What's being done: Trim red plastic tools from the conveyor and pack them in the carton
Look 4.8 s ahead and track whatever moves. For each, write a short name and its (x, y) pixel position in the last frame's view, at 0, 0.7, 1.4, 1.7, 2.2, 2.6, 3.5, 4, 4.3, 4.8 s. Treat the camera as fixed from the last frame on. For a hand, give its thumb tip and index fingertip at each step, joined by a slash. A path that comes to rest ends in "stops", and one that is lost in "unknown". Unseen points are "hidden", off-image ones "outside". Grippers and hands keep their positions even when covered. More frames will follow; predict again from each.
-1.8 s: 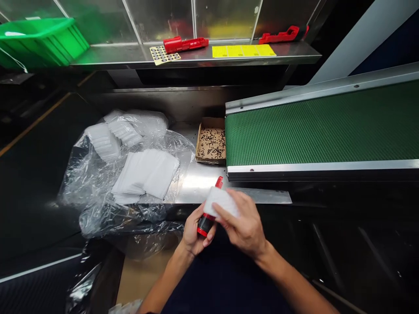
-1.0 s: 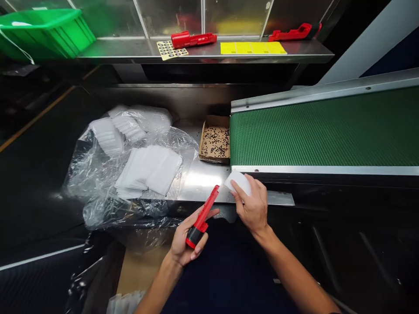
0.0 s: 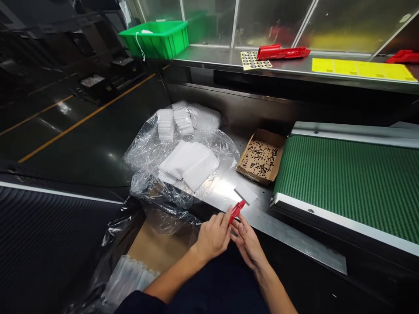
red plastic tool with black grip: (234, 215) (253, 240) (253, 241) (254, 241) (260, 227) (259, 224) (257, 224) (261, 249) (262, 256) (263, 266)
white foam sleeve: hidden hidden hidden hidden (224, 216) (224, 213) (245, 222) (258, 225) (260, 226) (266, 226)
left hand: (234, 231)/(236, 215) (187, 175)/(187, 180) unknown
right hand: (237, 220)/(231, 211) (252, 232)/(247, 227) unknown

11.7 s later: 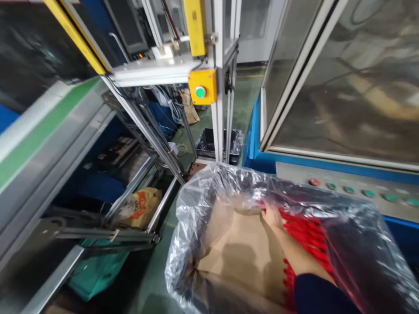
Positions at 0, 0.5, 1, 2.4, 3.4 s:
red plastic tool body: (266, 212) (255, 228) (201, 247) outside (93, 235)
right hand: (258, 206)/(258, 204) (255, 230)/(252, 228) (207, 257)/(219, 238) outside (94, 239)/(104, 218)

